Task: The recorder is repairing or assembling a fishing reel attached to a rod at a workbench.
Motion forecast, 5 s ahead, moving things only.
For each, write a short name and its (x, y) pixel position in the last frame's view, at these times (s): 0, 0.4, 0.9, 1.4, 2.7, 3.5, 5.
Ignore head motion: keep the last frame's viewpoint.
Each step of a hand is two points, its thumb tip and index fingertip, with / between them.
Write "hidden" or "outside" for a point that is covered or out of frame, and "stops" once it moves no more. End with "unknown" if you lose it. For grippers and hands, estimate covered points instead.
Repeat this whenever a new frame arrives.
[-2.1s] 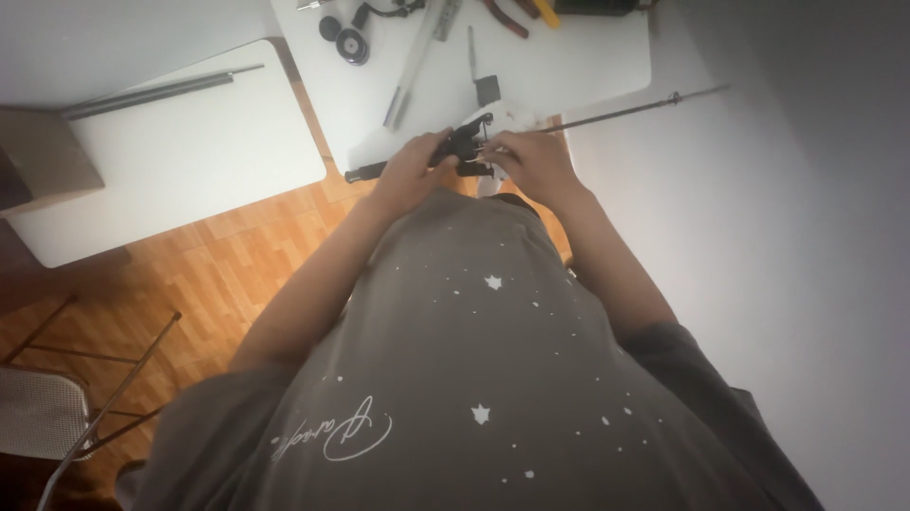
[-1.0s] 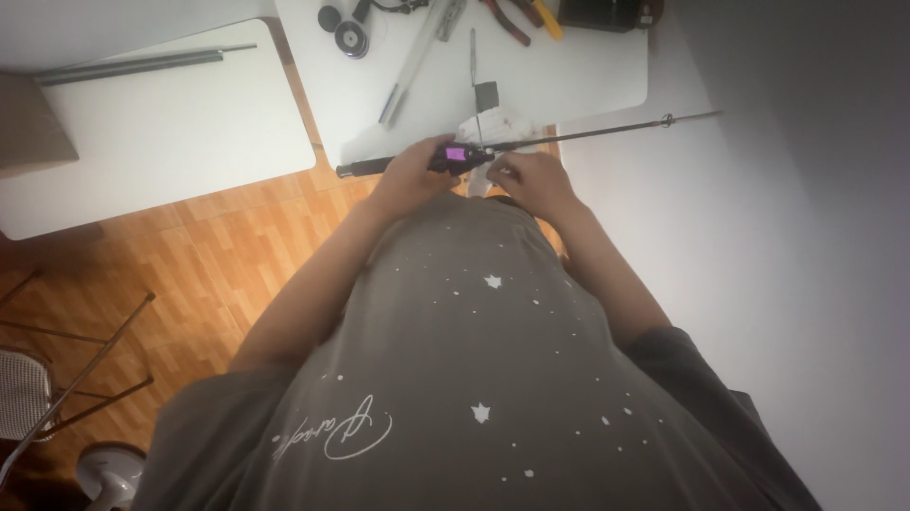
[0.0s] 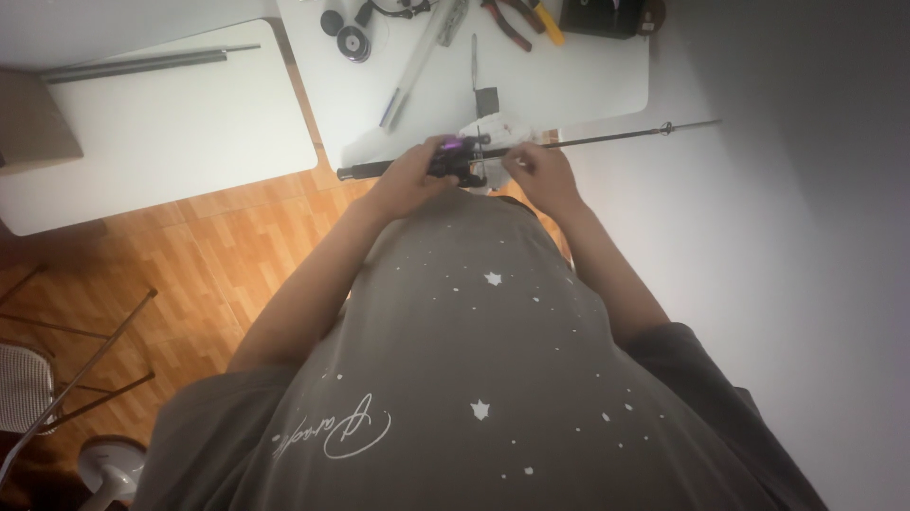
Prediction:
right hand: (505, 162)/(508, 161) (505, 174)/(510, 171) (510, 165)/(515, 164) (507, 166)/(512, 164) (509, 157)/(510, 151) (499, 145)/(503, 143) (500, 176)/(503, 173)

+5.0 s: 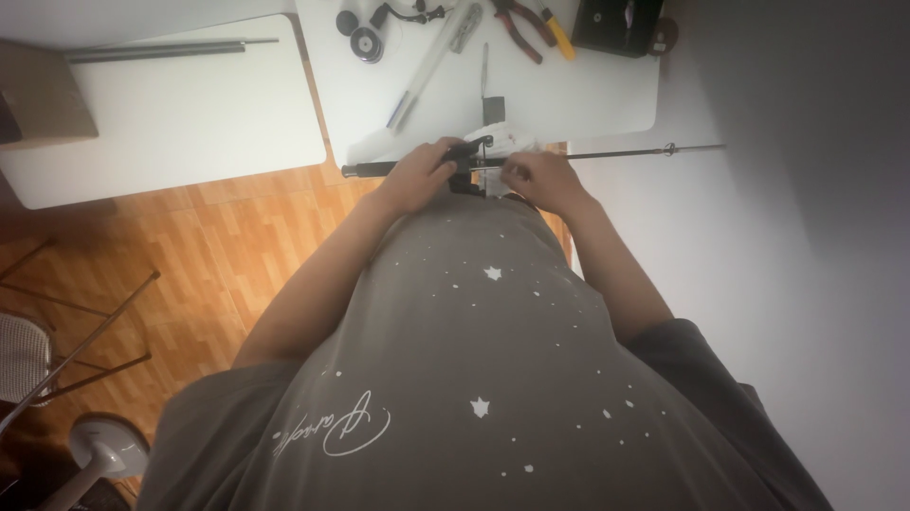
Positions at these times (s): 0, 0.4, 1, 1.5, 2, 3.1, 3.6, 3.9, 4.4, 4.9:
left hand: (450, 166)/(462, 144) (450, 168)/(461, 144) (453, 175)/(461, 140) (448, 160)/(456, 137) (435, 187)/(448, 139) (462, 178)/(461, 167) stops
right hand: (505, 179)/(508, 176) (513, 167)/(520, 166) (508, 170)/(514, 168) (502, 166)/(507, 165) (496, 168)/(496, 162) (497, 177)/(506, 174) (508, 176)/(511, 172) (510, 179)/(512, 171) stops

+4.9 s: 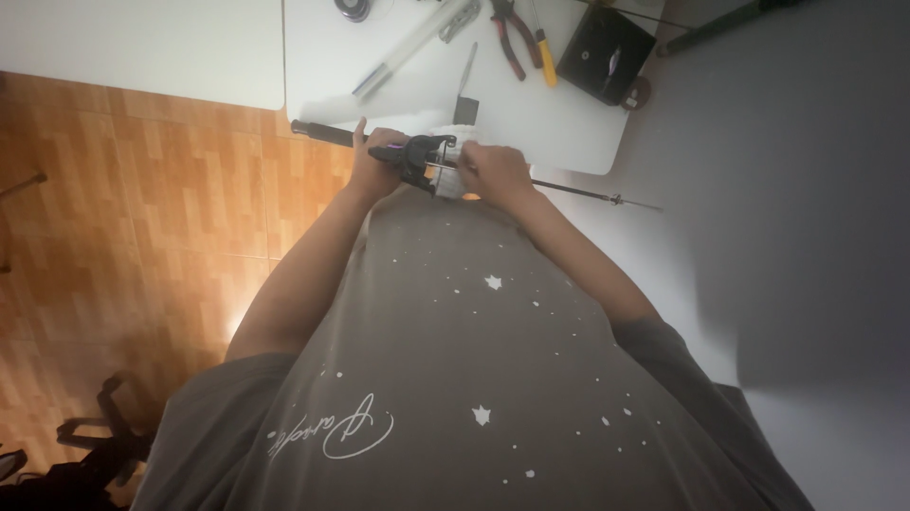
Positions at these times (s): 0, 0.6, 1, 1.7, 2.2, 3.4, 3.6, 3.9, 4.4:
fishing rod with black and purple reel: (419, 159) (422, 158) (420, 159) (422, 161) (422, 162) (402, 147) (397, 144) (394, 139) (401, 133)
left hand: (411, 159)/(414, 146) (410, 159)/(415, 144) (410, 161)/(414, 146) (411, 159)/(412, 146) (413, 165)/(415, 148) (393, 155)/(396, 133) (388, 153)/(391, 127) (374, 146)/(382, 119) (381, 152)/(399, 111)
right hand: (462, 162)/(472, 163) (464, 165)/(471, 165) (459, 169)/(461, 162) (459, 173)/(462, 163) (450, 168)/(456, 161) (417, 166)/(417, 156) (407, 159)/(408, 153) (394, 152)/(396, 166) (389, 162)/(391, 167)

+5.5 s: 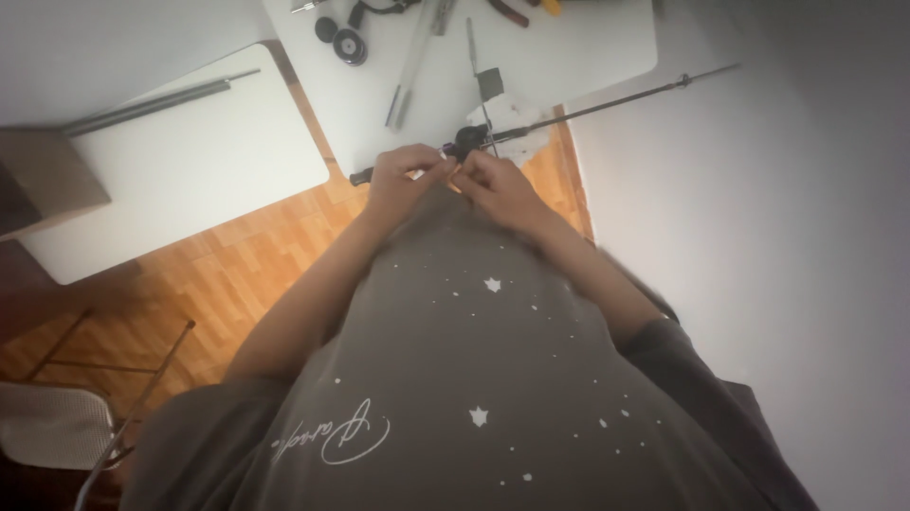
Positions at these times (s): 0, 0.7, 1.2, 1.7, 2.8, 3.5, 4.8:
fishing rod with black and purple reel: (466, 146) (473, 158) (471, 162) (468, 164) (471, 162) (476, 162) (479, 162)
left hand: (449, 165)/(447, 167) (436, 163)/(428, 162) (442, 173)/(444, 167) (443, 174)/(445, 171) (424, 170)/(433, 165) (435, 170)/(444, 161) (427, 167)/(430, 166)
right hand: (456, 179)/(465, 185) (511, 130)/(504, 128) (494, 150)/(490, 136) (490, 152)/(482, 134) (494, 151)/(483, 142) (499, 155)/(483, 142) (502, 159)/(483, 142)

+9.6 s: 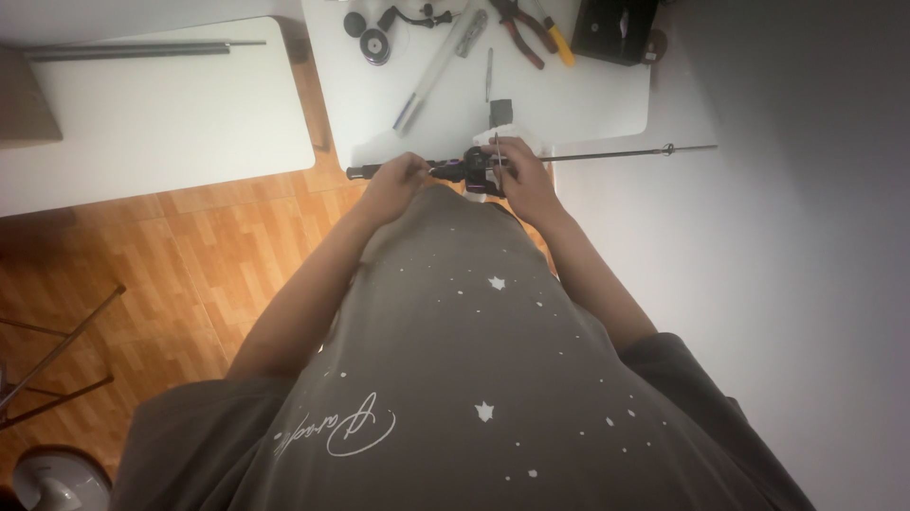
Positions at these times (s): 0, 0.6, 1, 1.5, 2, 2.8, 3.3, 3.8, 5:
thin white cotton swab: (425, 170) (421, 177) (421, 176) (422, 174) (423, 172) (426, 168) (429, 147) (429, 144) (445, 152)
left hand: (423, 171)/(421, 169) (429, 177)/(423, 174) (426, 175)/(424, 172) (419, 177)/(417, 175) (417, 172)/(416, 169) (422, 172)/(422, 167) (434, 154)/(437, 143) (439, 158)/(444, 135) (446, 146)/(446, 143)

